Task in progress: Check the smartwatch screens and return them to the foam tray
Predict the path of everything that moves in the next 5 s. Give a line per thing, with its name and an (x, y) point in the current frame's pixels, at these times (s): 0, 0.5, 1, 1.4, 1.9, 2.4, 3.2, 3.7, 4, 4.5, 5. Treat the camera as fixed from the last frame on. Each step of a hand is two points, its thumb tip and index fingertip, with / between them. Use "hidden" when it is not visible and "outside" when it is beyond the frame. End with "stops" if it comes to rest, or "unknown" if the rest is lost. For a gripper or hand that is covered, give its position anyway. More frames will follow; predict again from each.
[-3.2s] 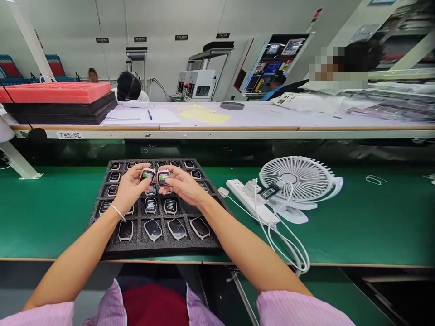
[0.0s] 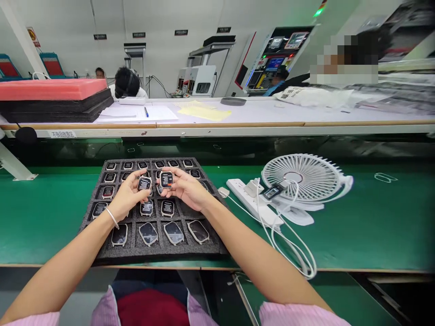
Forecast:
silver smartwatch body: (145, 184) (192, 200) (191, 210) stops
silver smartwatch body: (166, 179) (212, 190) (213, 201) (217, 205) stops
silver smartwatch body: hidden hidden (90, 240) (93, 236) (94, 239) (94, 236) (135, 174) (139, 177) stops
silver smartwatch body: (120, 235) (120, 235) (120, 235) (120, 235) (120, 235) (118, 234) (152, 180) stops
left hand: (153, 191)/(147, 172) (195, 212)/(194, 197) (131, 198)/(127, 194) (101, 234)/(93, 234) (103, 236)/(99, 232) (102, 236)/(103, 226) (150, 175)/(145, 168) (146, 182)/(145, 168) stops
right hand: (169, 186)/(164, 170) (211, 201)/(207, 186) (200, 206)/(192, 192) (115, 244)/(124, 231) (156, 199)/(144, 199) (113, 243)/(127, 230) (152, 177)/(153, 174) (154, 182)/(150, 174) (155, 182)/(150, 174) stops

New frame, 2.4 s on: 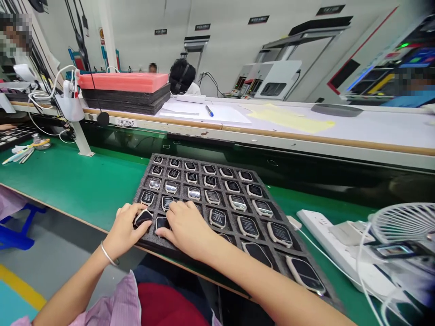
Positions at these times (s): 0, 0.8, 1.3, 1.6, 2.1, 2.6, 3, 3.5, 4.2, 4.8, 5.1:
silver smartwatch body: (143, 217) (197, 170) (198, 175) stops
silver smartwatch body: (162, 224) (211, 182) (213, 183) (212, 182) (216, 181) stops
left hand: (147, 220)/(147, 211) (208, 175)/(205, 167) (201, 182)/(201, 167) (201, 182)/(201, 169) (199, 184)/(202, 171) (202, 184)/(202, 171) stops
right hand: (157, 230)/(170, 223) (215, 178)/(211, 175) (218, 184)/(209, 174) (219, 185)/(208, 175) (223, 186)/(212, 174) stops

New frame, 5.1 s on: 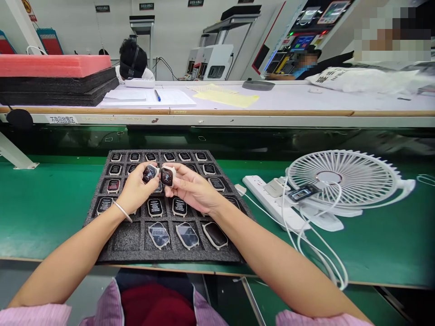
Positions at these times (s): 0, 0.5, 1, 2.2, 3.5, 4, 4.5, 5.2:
silver smartwatch body: (150, 173) (153, 175) (155, 175) (157, 177) (156, 178) (155, 176) (152, 173) (139, 169)
silver smartwatch body: (167, 177) (174, 173) (175, 173) (175, 174) (174, 175) (173, 175) (172, 169) (175, 171)
left hand: (159, 178)/(156, 164) (152, 167)/(155, 165) (158, 177)/(157, 164) (159, 184)/(158, 168) (160, 177)/(158, 169) (158, 181)/(157, 166) (162, 183)/(155, 161) unknown
right hand: (172, 181)/(164, 167) (176, 167)/(171, 163) (174, 176)/(171, 164) (171, 184)/(171, 166) (172, 176)/(169, 167) (173, 182)/(169, 166) (172, 176)/(170, 158) (169, 182)/(167, 159)

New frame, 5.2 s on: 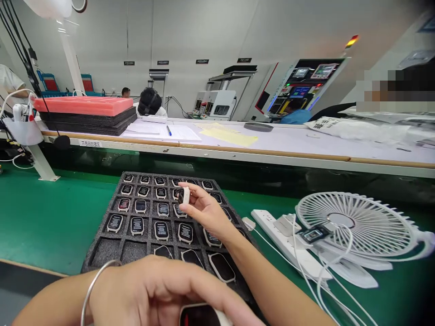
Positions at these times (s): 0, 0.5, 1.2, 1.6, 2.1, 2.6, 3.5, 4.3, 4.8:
silver smartwatch body: (156, 190) (143, 181) (162, 190) (162, 191) (165, 192) stops
silver smartwatch body: (185, 196) (219, 306) (181, 192) (181, 194) (182, 192) stops
right hand: (178, 205)/(177, 184) outside/(194, 309) (182, 188)/(179, 185) (182, 188)/(179, 186) (183, 195)/(180, 184) (182, 202)/(181, 184) stops

